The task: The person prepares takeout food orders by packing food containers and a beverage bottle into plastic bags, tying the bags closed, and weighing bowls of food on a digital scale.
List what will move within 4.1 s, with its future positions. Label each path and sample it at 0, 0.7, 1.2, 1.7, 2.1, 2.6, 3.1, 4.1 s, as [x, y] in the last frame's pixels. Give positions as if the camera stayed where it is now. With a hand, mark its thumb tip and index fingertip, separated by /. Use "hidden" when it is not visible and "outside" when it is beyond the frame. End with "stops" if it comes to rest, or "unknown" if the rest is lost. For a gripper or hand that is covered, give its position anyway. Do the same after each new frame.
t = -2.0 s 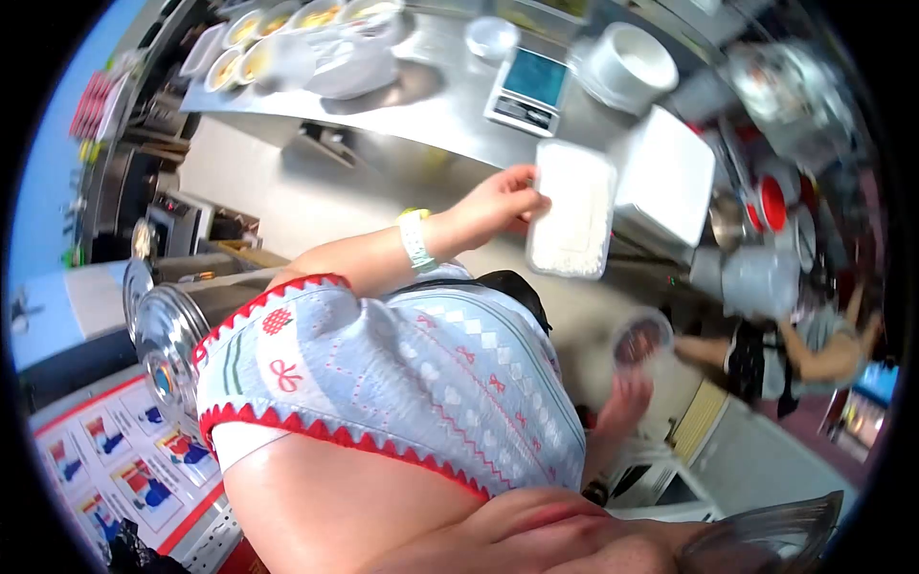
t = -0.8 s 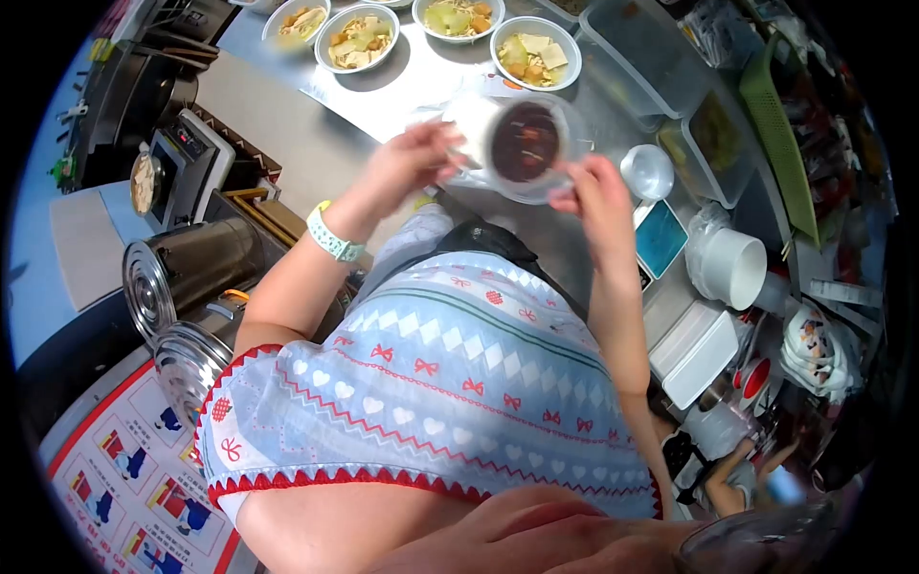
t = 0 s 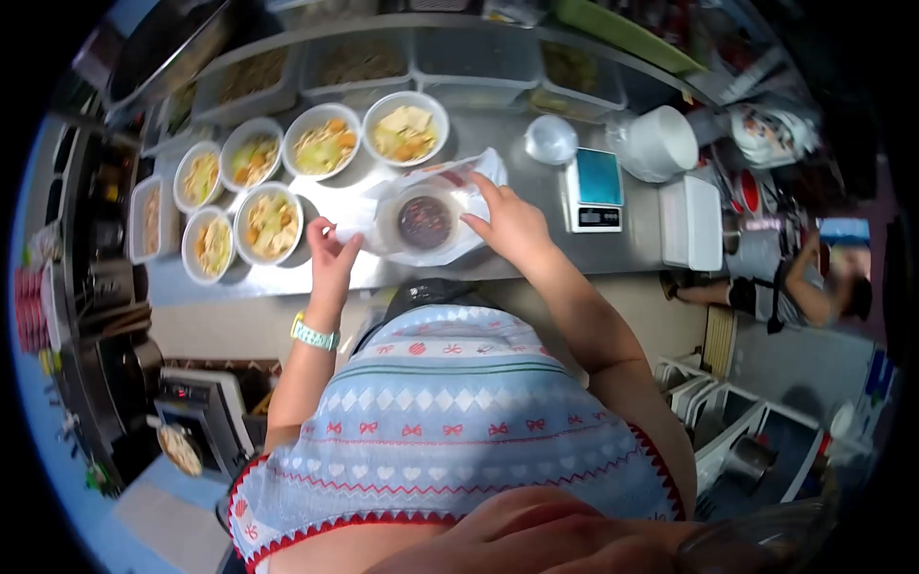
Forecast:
white plastic takeout bag: [424, 215] [438, 220] [438, 220] [427, 223] [445, 217] [430, 223] [425, 228] [440, 225]
red utensil packet: hidden hidden hidden [423, 257] [437, 285] [407, 276] stops
left hand: [359, 240]/[335, 225] [456, 276]/[454, 252] [431, 297]/[432, 273] [414, 318]/[435, 300] [419, 313]/[438, 295] [373, 263]/[361, 250] [347, 242]/[352, 230] [372, 266]/[364, 256]
right hand: [473, 216]/[478, 182] [637, 14]/[642, 11] [671, 1]/[659, 2] [421, 265]/[421, 262] [469, 275]/[469, 266] [430, 274]/[441, 271] [475, 231]/[484, 219] [486, 217]/[483, 218]

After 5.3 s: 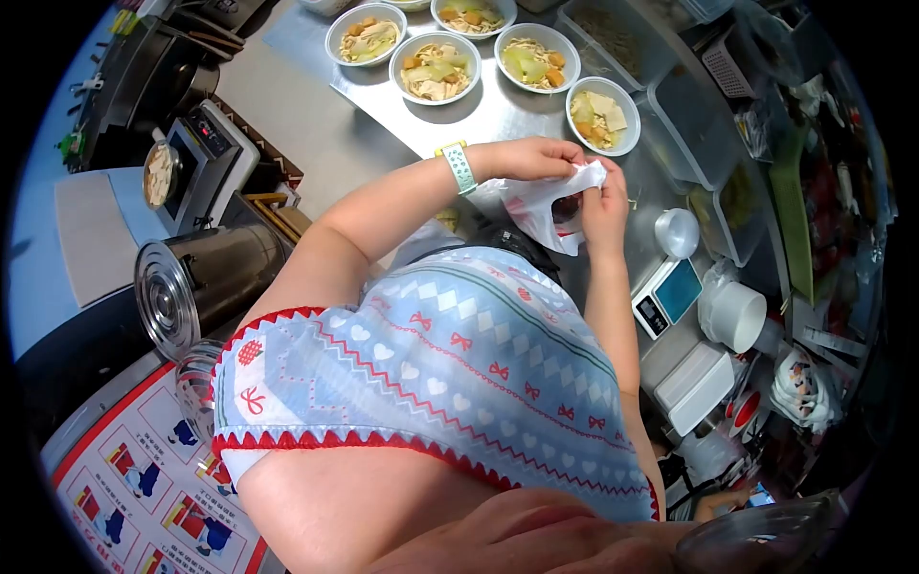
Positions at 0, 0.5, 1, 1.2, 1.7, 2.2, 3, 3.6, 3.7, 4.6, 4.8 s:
white plastic takeout bag: [551, 204] [556, 196] [567, 192] [565, 193] [552, 190] [546, 189] [571, 193] [575, 189] [562, 184] [551, 171] [551, 171]
left hand: [573, 173]/[575, 176] [565, 173]/[566, 167] [575, 192]/[579, 198] [572, 195]/[571, 199] [565, 159]/[558, 155] [573, 171]/[566, 168] [557, 137]/[549, 134] [607, 194]/[647, 163] [605, 185]/[635, 163] [613, 243]/[624, 223] [641, 331]/[652, 326]
right hand: [592, 174]/[591, 166] [596, 183]/[601, 177] [580, 187]/[573, 175] [577, 191]/[571, 189] [599, 208]/[603, 206] [578, 197]/[582, 185] [620, 227]/[617, 218] [617, 201]/[614, 195] [615, 192]/[614, 189] [836, 346]/[834, 338] [835, 332]/[829, 319]

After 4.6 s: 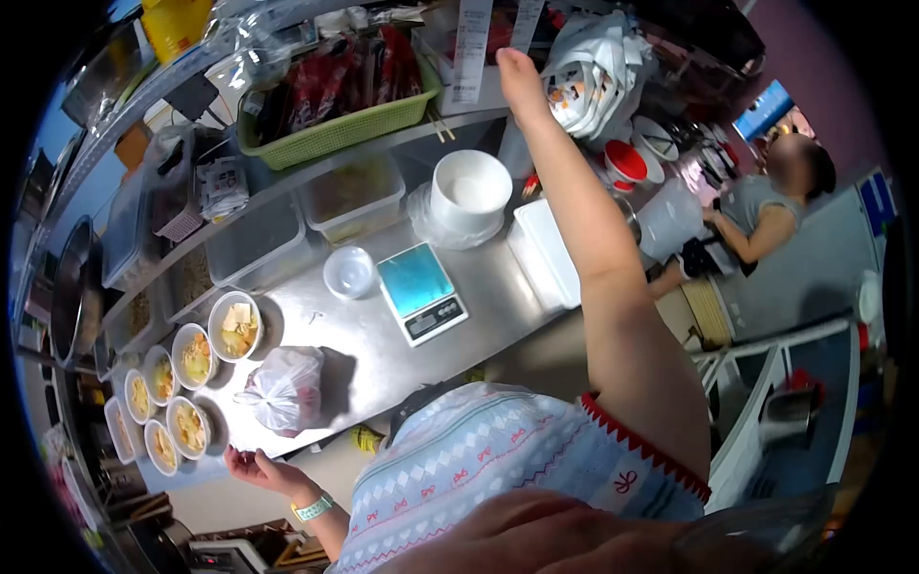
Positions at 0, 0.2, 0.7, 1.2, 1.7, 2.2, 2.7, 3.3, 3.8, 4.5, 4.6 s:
paper order receipt: [470, 49] [470, 49] [470, 49] [479, 69] [484, 80] [593, 183] [686, 155] [688, 158] [702, 96] [630, 56] [626, 64]
left hand: [254, 456]/[233, 448] [327, 463]/[314, 459] [419, 505]/[418, 509] [450, 521]/[449, 525] [655, 490]/[705, 463] [654, 267]/[603, 232] [693, 170]/[681, 157] [693, 176]/[682, 162] [654, 205]/[648, 189] [596, 295]/[587, 288] [589, 309]/[582, 305]
right hand: [496, 51]/[498, 51] [487, 49]/[479, 59] [499, 40]/[470, 54] [509, 38]/[475, 45] [500, 62]/[486, 62] [622, 165]/[606, 157] [705, 144]/[690, 143] [700, 156]/[686, 154] [707, 102]/[704, 92] [638, 66]/[633, 61] [641, 74]/[635, 69]

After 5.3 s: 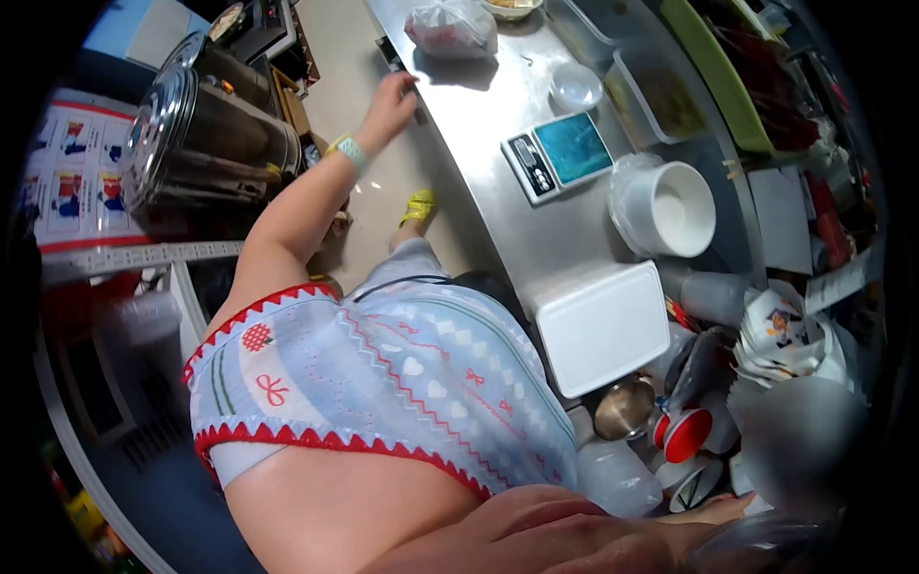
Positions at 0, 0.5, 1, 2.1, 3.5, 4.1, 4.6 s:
white plastic takeout bag: [452, 27] [463, 27] [473, 37] [474, 26] [499, 165] [505, 152] [505, 154]
paper order receipt: [710, 256] [493, 89] [447, 42] [475, 39] [493, 217] hidden hidden
left hand: [410, 94]/[415, 80] [425, 1]/outside [449, 11]/[462, 7] [474, 11]/[481, 11] [514, 240]/[518, 226] [534, 258]/[536, 247] [548, 268]/[551, 258]
right hand: [750, 494]/[758, 478] [497, 79]/[496, 79] [452, 36]/[457, 36] [624, 413]/[632, 409] [527, 544]/[537, 547] [529, 566]/[534, 562] outside

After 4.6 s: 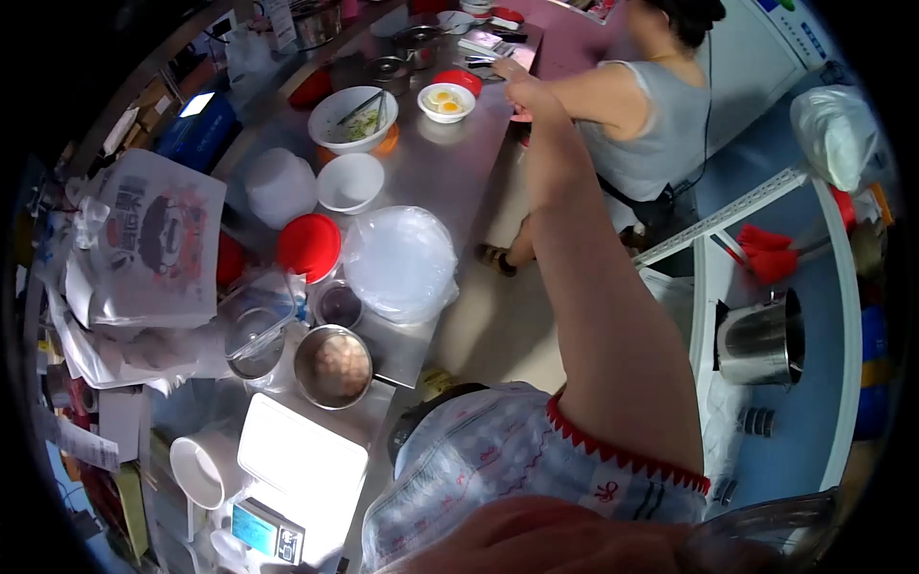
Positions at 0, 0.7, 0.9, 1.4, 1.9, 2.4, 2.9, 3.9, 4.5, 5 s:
white plastic takeout bag: outside outside outside outside outside outside outside outside outside [274, 573]
black stapler: [484, 62] [484, 62] [484, 62] [484, 62] [393, 433] outside outside outside outside hidden
left hand: [276, 520]/[272, 519] [271, 525]/[269, 524] [270, 526]/[269, 525] [267, 534]/[267, 532] outside outside outside outside outside unknown
right hand: [505, 90]/[505, 79] [489, 153]/[480, 149] [491, 156]/[468, 150] [499, 83]/[443, 58] [416, 419]/[376, 389] outside outside outside outside outside

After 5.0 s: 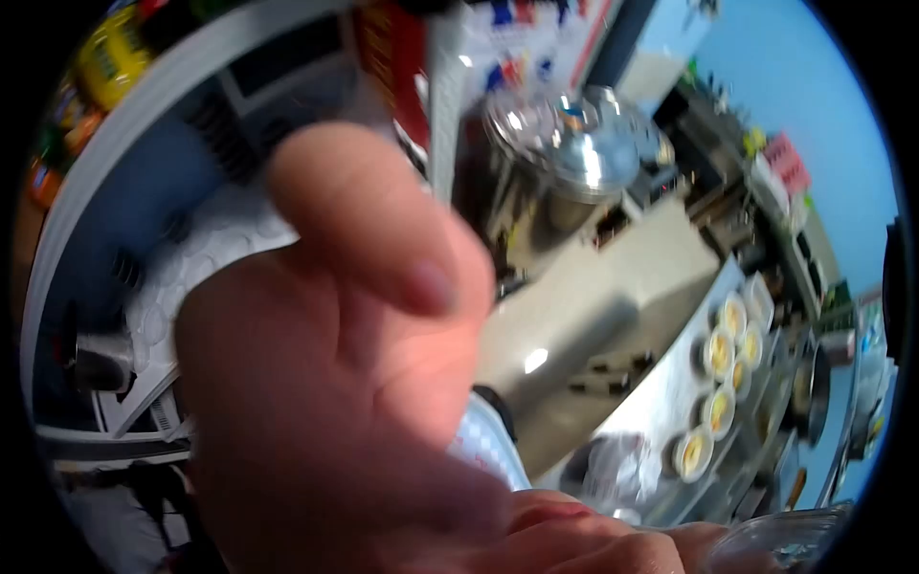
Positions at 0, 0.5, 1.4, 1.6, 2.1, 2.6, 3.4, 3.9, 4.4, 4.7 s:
white plastic bag with red print: hidden hidden outside [631, 54] [585, 321] [654, 415] [718, 350] [714, 355] [701, 341] [708, 341]
clear bottle with green cap: hidden hidden hidden hidden [530, 112] [719, 357] [772, 325] stops
left hand: [317, 549]/outside outside unknown
right hand: [590, 509]/[583, 515] outside outside [654, 130]/[651, 124] [621, 350]/[616, 342] [673, 458]/[673, 445] [721, 389]/[720, 386] [729, 388]/[728, 397] [709, 341]/[705, 348] [706, 344]/[704, 347]

